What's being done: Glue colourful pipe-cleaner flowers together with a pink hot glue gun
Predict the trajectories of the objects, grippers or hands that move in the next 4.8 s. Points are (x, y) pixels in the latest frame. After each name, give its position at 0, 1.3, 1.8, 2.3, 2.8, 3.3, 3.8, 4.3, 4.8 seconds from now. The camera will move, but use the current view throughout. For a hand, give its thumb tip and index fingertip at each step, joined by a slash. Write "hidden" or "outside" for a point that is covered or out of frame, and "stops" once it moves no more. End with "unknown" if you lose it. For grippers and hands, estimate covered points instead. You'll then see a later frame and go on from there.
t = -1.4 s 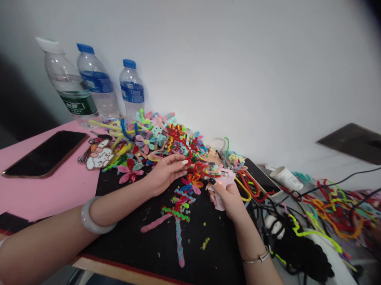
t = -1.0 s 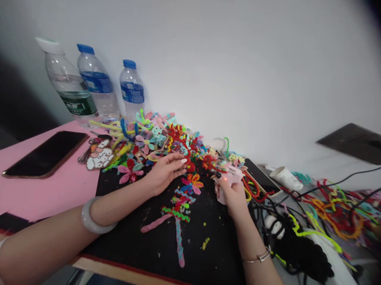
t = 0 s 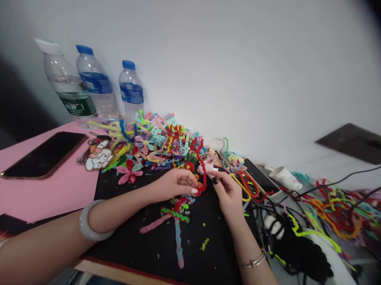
left hand: (198, 192)/(196, 188) (194, 175)/(190, 172) (191, 172)/(188, 170) (191, 171)/(186, 171) (191, 171)/(187, 171) (191, 171)/(187, 170) (194, 174)/(189, 174) stops
right hand: (214, 180)/(209, 174) (207, 181)/(207, 184) (203, 183)/(200, 181) (199, 185)/(196, 182) (199, 183)/(199, 179) (197, 186)/(196, 177) (200, 186)/(200, 182) stops

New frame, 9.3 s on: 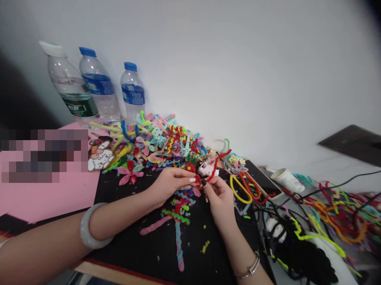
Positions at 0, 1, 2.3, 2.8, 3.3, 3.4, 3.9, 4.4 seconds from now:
pink hot glue gun: (208, 169) (208, 169) (210, 173) (231, 164) (225, 179) stops
red pipe cleaner: (204, 180) (204, 180) (195, 168) (193, 163) stops
left hand: (196, 179)/(196, 175) (197, 183)/(200, 179) (194, 176)/(193, 170) (190, 169)/(189, 163) (188, 165)/(187, 159) (188, 166)/(187, 159) (189, 168)/(189, 162) (190, 169)/(189, 163)
right hand: (203, 182)/(206, 187) (206, 181)/(207, 184) (213, 181)/(216, 170) (224, 173)/(223, 175) (220, 181)/(213, 184) (220, 181)/(212, 186) stops

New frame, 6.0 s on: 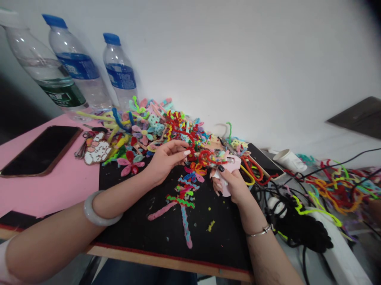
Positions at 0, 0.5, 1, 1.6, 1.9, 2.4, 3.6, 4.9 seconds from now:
pink hot glue gun: (226, 165) (224, 165) (224, 165) (225, 165) (226, 165) (227, 165) (229, 164) (229, 154)
right hand: (219, 168)/(212, 174) (218, 169)/(212, 174) (218, 168)/(212, 175) (219, 168)/(214, 174) (219, 167)/(214, 174) (221, 167)/(214, 174) (223, 166)/(217, 172) (222, 162)/(220, 159)

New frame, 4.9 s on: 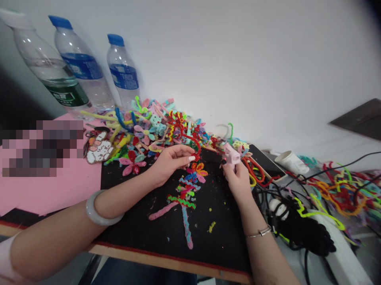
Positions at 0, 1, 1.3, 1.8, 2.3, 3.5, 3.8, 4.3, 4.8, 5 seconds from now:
pink hot glue gun: (231, 155) (215, 158) stops
red pipe cleaner: (197, 153) (210, 174) (209, 170) (206, 168) (205, 168) (203, 169) (207, 166) (209, 168) (209, 166) (209, 173)
left hand: (195, 158)/(194, 153) (201, 178)/(202, 176) (199, 168)/(199, 166) (196, 163)/(196, 160) (197, 160)/(197, 156) (198, 163)/(196, 162) (199, 161)/(199, 159) (200, 167)/(198, 166) (199, 164)/(200, 162) (199, 172)/(203, 168)
right hand: (224, 163)/(221, 160) (215, 168)/(217, 174) (214, 168)/(215, 171) (212, 169)/(211, 172) (207, 171)/(205, 174) (205, 172)/(201, 175) (212, 169)/(208, 172) (214, 165)/(212, 169) (217, 165)/(214, 173) (214, 167)/(211, 176)

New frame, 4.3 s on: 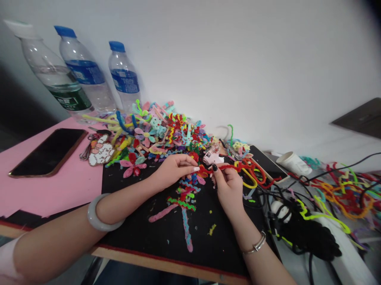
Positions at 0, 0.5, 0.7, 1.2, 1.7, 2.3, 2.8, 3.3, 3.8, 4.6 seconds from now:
left hand: (199, 169)/(198, 167) (198, 166)/(200, 164) (199, 174)/(203, 169) (200, 182)/(203, 174) (199, 181)/(203, 173) (200, 177)/(202, 169) (200, 178)/(203, 170) (202, 179)/(203, 172) (202, 181)/(202, 174) (202, 175)/(203, 168)
right hand: (214, 167)/(212, 170) (216, 167)/(214, 174) (214, 168)/(211, 177) (211, 171)/(210, 180) (211, 169)/(208, 176) (210, 171)/(206, 175) (209, 171)/(206, 175) (211, 170)/(211, 170) (212, 169)/(213, 170) (214, 167)/(214, 169)

